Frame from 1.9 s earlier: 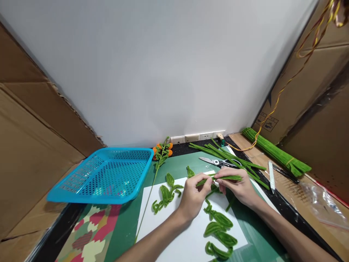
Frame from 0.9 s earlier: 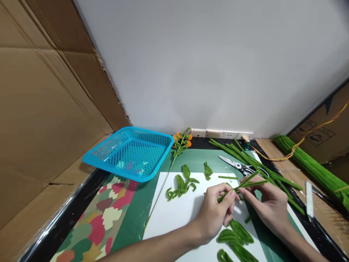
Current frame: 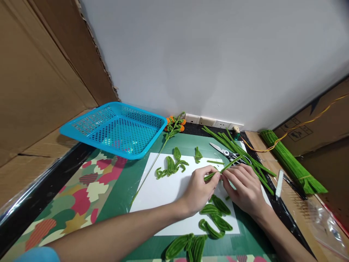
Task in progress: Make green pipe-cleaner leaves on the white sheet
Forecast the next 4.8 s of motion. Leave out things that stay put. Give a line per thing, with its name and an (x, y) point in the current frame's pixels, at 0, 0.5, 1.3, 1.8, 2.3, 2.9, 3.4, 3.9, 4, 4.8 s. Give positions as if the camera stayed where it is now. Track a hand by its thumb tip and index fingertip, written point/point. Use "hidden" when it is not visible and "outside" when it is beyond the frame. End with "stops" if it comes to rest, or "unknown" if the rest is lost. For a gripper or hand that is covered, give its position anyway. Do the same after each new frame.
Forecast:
green pipe-cleaner leaf piece: (221, 172) (222, 173) (226, 176) (228, 180) (229, 185) (230, 183) (231, 175) (233, 183) (236, 180) (228, 171)
left hand: (223, 171)/(221, 181) (225, 174)/(223, 182) (229, 177)/(225, 187) (232, 184)/(227, 191) (229, 188)/(230, 197) (227, 192)/(221, 195) (233, 174)/(228, 187) (233, 183)/(233, 195) (233, 182)/(231, 195) (234, 171)/(228, 181)
right hand: (225, 175)/(221, 175) (225, 179)/(219, 179) (239, 183)/(229, 179) (239, 187)/(229, 181) (238, 188)/(230, 186) (230, 185)/(230, 195) (238, 179)/(238, 172) (241, 184)/(234, 181) (241, 183)/(234, 183) (233, 172)/(225, 175)

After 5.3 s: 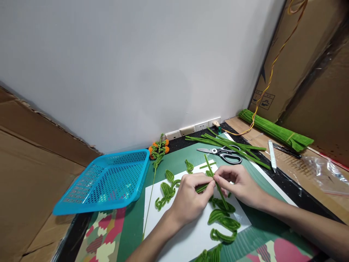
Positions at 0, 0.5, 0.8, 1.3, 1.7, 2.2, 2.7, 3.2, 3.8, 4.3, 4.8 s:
green pipe-cleaner leaf piece: (214, 180) (212, 180) (214, 185) (219, 165) (215, 169) (212, 170) (215, 167) (217, 169) (211, 174) (208, 176) (208, 175)
left hand: (214, 182)/(221, 194) (212, 181)/(215, 192) (217, 186)/(218, 196) (223, 186)/(217, 180) (214, 173)/(211, 176) (212, 177)/(211, 183) (213, 182)/(214, 189) (210, 178)/(211, 180) (211, 178)/(207, 178) (215, 181)/(214, 180) (210, 176)/(209, 177)
right hand: (212, 180)/(216, 187) (211, 182)/(214, 185) (211, 183)/(216, 187) (219, 162)/(220, 162) (217, 169)/(216, 163) (213, 170)/(215, 172) (221, 162)/(216, 162) (219, 170)/(209, 161) (218, 171)/(207, 164) (217, 176)/(207, 165) (213, 173)/(212, 176)

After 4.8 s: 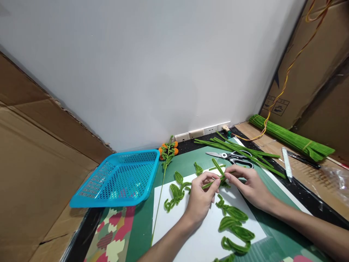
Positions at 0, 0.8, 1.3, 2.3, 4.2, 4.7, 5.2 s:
left hand: (222, 179)/(220, 180) (226, 183)/(227, 190) (226, 184)/(222, 188) (224, 182)/(218, 191) unknown
right hand: (225, 175)/(223, 179) (223, 178)/(225, 186) (223, 181)/(225, 188) (220, 184)/(223, 196) unknown

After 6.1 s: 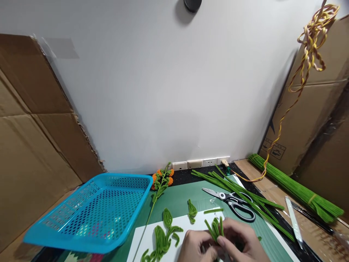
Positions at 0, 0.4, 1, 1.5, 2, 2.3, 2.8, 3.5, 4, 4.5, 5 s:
green pipe-cleaner leaf piece: (216, 230) (217, 226) (217, 229) (213, 228) (215, 230) (221, 231) (221, 236) (219, 241) (221, 241) (220, 237) (222, 242)
left hand: (221, 248)/(223, 256) (220, 232)/(217, 238) (219, 235)/(216, 238) (220, 233)/(218, 236) (217, 227)/(218, 233) (225, 234)/(224, 239) (224, 233)/(224, 240) (217, 228)/(220, 234) (220, 228)/(223, 238) (222, 229)/(222, 237) (224, 232)/(225, 243)
right hand: (219, 235)/(218, 243) (221, 225)/(218, 232) (218, 231)/(218, 239) (219, 231)/(218, 238) (223, 225)/(220, 220) (227, 236)/(225, 229) (227, 233)/(223, 221) (226, 236)/(218, 233) (225, 235)/(220, 233) (225, 234)/(223, 236) (225, 238)/(219, 227)

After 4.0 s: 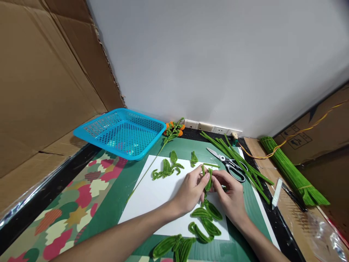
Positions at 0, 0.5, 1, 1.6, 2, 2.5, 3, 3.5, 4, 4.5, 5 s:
left hand: (211, 172)/(210, 179) (212, 173)/(210, 178) (212, 175)/(210, 182) (215, 180)/(213, 185) (215, 180)/(211, 183) (215, 182)/(212, 186) (214, 177)/(210, 181) (213, 174)/(210, 180) (211, 170)/(206, 173) (214, 174)/(207, 174) (215, 175)/(207, 176)
right hand: (212, 178)/(208, 176) (212, 177)/(210, 178) (212, 179)/(209, 172) (210, 181)/(214, 181) (212, 177)/(212, 175) (212, 179)/(214, 180) (214, 176)/(213, 176) (214, 176)/(213, 178) stops

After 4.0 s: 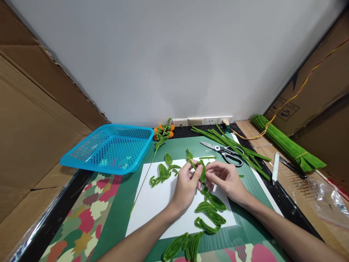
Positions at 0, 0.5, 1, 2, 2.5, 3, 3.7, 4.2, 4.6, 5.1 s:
green pipe-cleaner leaf piece: (202, 172) (204, 176) (204, 177) (186, 261) (182, 241) (179, 257) (204, 182) (202, 184) (204, 184) (205, 178)
left hand: (205, 165)/(201, 169) (208, 168)/(202, 170) (208, 169)/(203, 171) (195, 251)/(191, 224) (187, 229)/(183, 216) (174, 238)/(176, 226) (211, 169)/(203, 169) (202, 171)/(200, 173) (205, 170)/(201, 171) (203, 169)/(203, 173)

